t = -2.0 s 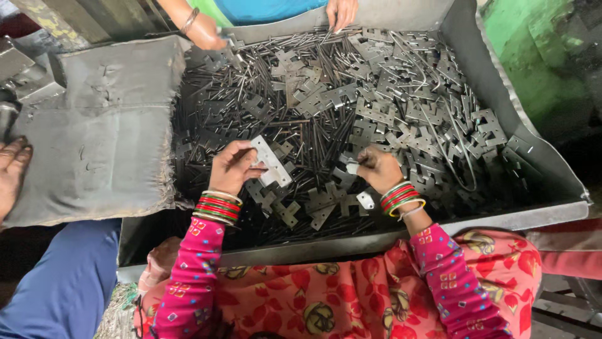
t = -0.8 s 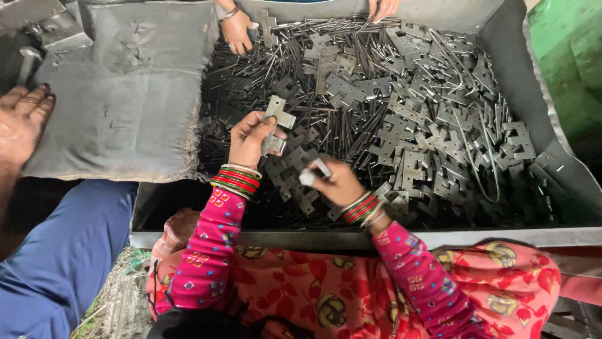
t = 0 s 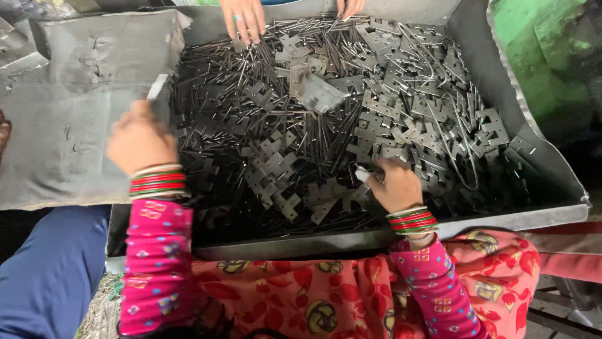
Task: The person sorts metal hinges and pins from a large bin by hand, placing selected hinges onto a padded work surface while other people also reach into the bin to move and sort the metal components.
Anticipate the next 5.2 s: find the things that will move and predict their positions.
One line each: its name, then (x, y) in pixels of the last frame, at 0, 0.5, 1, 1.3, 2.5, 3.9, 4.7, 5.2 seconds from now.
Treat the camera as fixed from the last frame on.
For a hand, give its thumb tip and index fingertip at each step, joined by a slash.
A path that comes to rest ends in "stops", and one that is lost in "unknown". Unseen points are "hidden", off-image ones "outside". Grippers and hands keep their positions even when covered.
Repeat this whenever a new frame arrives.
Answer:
notched steel hinge leaf: (158, 94) (100, 112) (100, 112) (100, 112) hidden hidden hidden hidden
notched steel hinge leaf: hidden hidden hidden (311, 150) (315, 157) (356, 166) (198, 143) (105, 129)
notched steel hinge leaf: hidden hidden (321, 200) (321, 200) (321, 200) (362, 190) hidden hidden
left hand: (156, 130)/(148, 111) (299, 155)/(286, 148) (317, 174)/(308, 175) (287, 133)/(305, 152) (305, 156)/(306, 151) (343, 181)/(336, 167) (140, 117)/(118, 102) (322, 200)/(323, 186)
right hand: (360, 178)/(372, 169) (363, 190)/(374, 180) (348, 215)/(349, 202) (344, 217)/(345, 204) (341, 213)/(333, 202) (367, 166)/(349, 167) (376, 180)/(380, 165) (370, 174)/(363, 177)

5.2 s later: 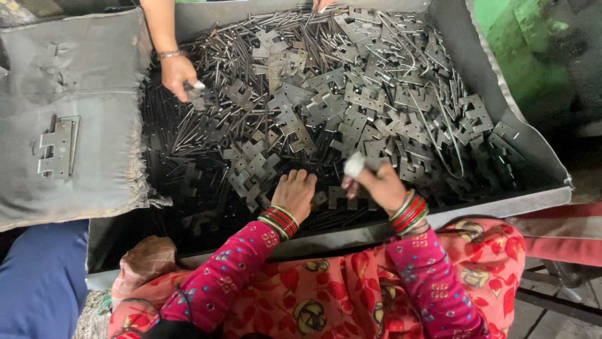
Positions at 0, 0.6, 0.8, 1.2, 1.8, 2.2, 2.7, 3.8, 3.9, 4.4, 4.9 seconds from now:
notched steel hinge leaf: hidden (277, 141) (267, 127) (321, 162) (57, 108) (46, 138) (46, 138) (46, 138) (46, 138) hidden hidden
notched steel hinge leaf: (369, 168) (350, 173) (379, 163) (328, 172) hidden hidden hidden hidden hidden hidden hidden
notched steel hinge leaf: (346, 198) (346, 198) (346, 198) (342, 197) (338, 196) (375, 169) (306, 205) hidden hidden hidden hidden
notched steel hinge leaf: hidden hidden hidden hidden hidden hidden (267, 140) (101, 95) (65, 115) (47, 146) (47, 146)
notched steel hinge leaf: hidden hidden hidden hidden hidden hidden hidden hidden hidden (378, 160) (399, 152)
left hand: (307, 199)/(307, 185) (264, 144)/(262, 123) (261, 142)/(262, 121) (313, 181)/(308, 159) (89, 128)/(41, 109) (256, 183)/(255, 184) (260, 149)/(250, 129) (102, 124)/(95, 116) (62, 128)/(58, 125) (263, 166)/(254, 162) (259, 173)/(244, 152)
right hand: (353, 172)/(347, 175) (337, 184)/(333, 175) (378, 148)/(369, 145) (333, 177)/(325, 170) (348, 200)/(350, 185) (373, 171)/(360, 163) (318, 217)/(314, 202) (364, 167)/(381, 161) (364, 165)/(380, 161) (396, 147)/(384, 156) (383, 152)/(374, 141)

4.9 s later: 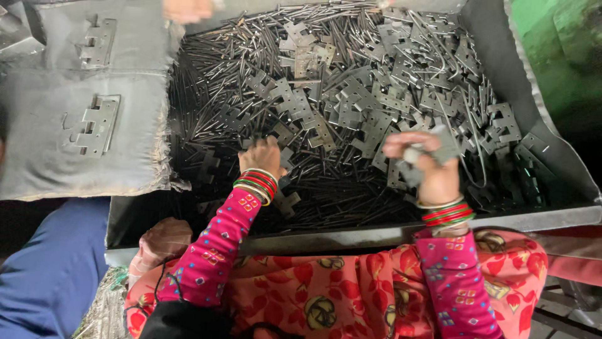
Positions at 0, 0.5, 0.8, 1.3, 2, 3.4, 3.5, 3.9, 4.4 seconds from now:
notched steel hinge leaf: (428, 155) (341, 175) (304, 183) (320, 174) (339, 159) hidden hidden hidden hidden
notched steel hinge leaf: hidden (285, 149) (270, 134) (269, 135) (322, 148) (74, 134) stops
notched steel hinge leaf: hidden hidden hidden hidden hidden (392, 158) (347, 163) (325, 177) hidden
notched steel hinge leaf: hidden hidden hidden hidden hidden hidden hidden (317, 142) (347, 174)
left hand: (282, 169)/(269, 147) (286, 137)/(275, 134) (268, 118)/(267, 122) (264, 113)/(264, 116) (313, 167)/(308, 144) (283, 156)/(283, 137) (282, 154)/(285, 136) (308, 149)/(305, 136) (345, 187)/(339, 164)
right hand: (411, 155)/(402, 143) (304, 190)/(305, 186) (311, 186)/(313, 182) (321, 189)/(327, 177) (346, 163)/(344, 156) (398, 135)/(385, 145) (344, 171)/(347, 165) (327, 185)/(327, 176) (362, 152)/(344, 156)

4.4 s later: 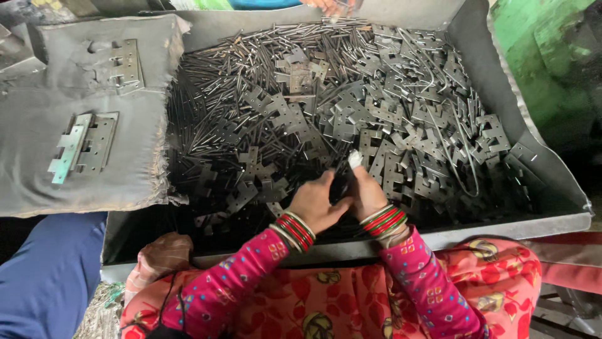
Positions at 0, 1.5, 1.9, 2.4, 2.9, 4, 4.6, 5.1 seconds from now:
notched steel hinge leaf: (340, 181) (202, 113) (69, 100) (22, 152) stops
notched steel hinge leaf: hidden (385, 147) (339, 190) (331, 204) (324, 206) (349, 173) hidden hidden
notched steel hinge leaf: hidden hidden hidden hidden hidden (335, 157) (318, 154) (220, 105)
notched steel hinge leaf: hidden hidden hidden hidden hidden hidden (422, 176) (389, 173)
left hand: (338, 193)/(332, 171) (211, 122)/(212, 106) (85, 128)/(77, 120) (191, 110)/(181, 108) (280, 182)/(280, 176) (325, 184)/(322, 163) (304, 168)/(307, 151) (208, 131)/(204, 114)
right hand: (355, 159)/(337, 162) (389, 173)/(376, 161) (338, 200)/(331, 195) (336, 215)/(337, 198) (332, 217)/(331, 203) (343, 180)/(344, 167) (426, 158)/(423, 151) (388, 164)/(378, 163)

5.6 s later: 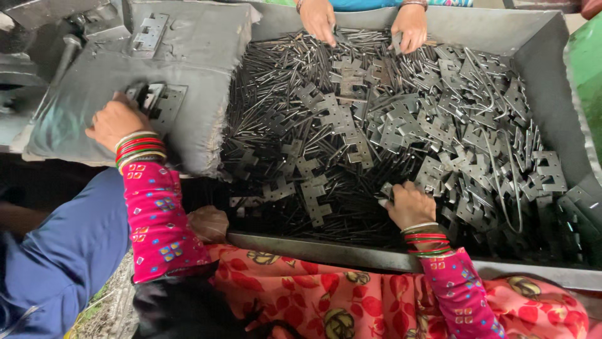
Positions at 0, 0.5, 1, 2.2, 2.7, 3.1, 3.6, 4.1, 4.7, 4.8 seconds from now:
notched steel hinge leaf: (136, 96) (118, 113) (118, 113) hidden hidden hidden hidden hidden hidden hidden
notched steel hinge leaf: (388, 192) (416, 184) (433, 196) hidden hidden hidden hidden hidden hidden hidden
notched steel hinge leaf: hidden hidden (338, 200) hidden hidden hidden (162, 75) (157, 114) stops
notched steel hinge leaf: hidden hidden hidden (424, 176) (418, 165) (398, 194) (367, 216) (365, 214) (426, 198) (421, 194)
left hand: (123, 99)/(123, 100) (326, 185)/(325, 184) (332, 199)/(333, 188) (295, 133)/(293, 83) (222, 98)/(217, 67) (242, 104)/(243, 76) (163, 91)/(149, 70) (302, 144)/(300, 137) (312, 180)/(319, 169) (319, 181)/(320, 171)
right hand: (386, 204)/(397, 195) (403, 188)/(418, 184) (447, 173)/(427, 173) (404, 198)/(423, 177) (447, 176)/(447, 159) (388, 203)/(384, 195) (374, 227)/(375, 207) (370, 228)/(369, 211) (431, 176)/(416, 174) (415, 181)/(405, 177)

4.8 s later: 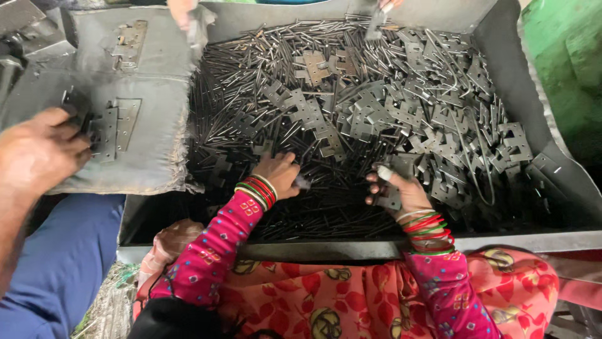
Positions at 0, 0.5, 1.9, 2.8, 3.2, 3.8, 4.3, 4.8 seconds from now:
notched steel hinge leaf: (393, 184) (372, 184) hidden hidden hidden hidden hidden hidden
notched steel hinge leaf: (299, 181) (323, 170) (130, 93) (127, 107) (127, 107) (127, 107) (127, 107) hidden
notched steel hinge leaf: hidden hidden (396, 167) (356, 178) (306, 214) (357, 190) hidden hidden
notched steel hinge leaf: hidden hidden hidden hidden (279, 163) (301, 160) (292, 113) (113, 82)
left hand: (294, 184)/(294, 173) (326, 165)/(328, 163) (129, 105)/(116, 84) (263, 190)/(260, 183) (283, 179)/(276, 160) (301, 140)/(307, 141) (275, 137)/(275, 118) (113, 90)/(102, 82)
right hand: (385, 171)/(376, 169) (365, 179)/(352, 176) (405, 167)/(405, 151) (351, 189)/(347, 183) (317, 217)/(314, 211) (356, 168)/(339, 168) (370, 175)/(380, 156) (388, 182)/(407, 164)

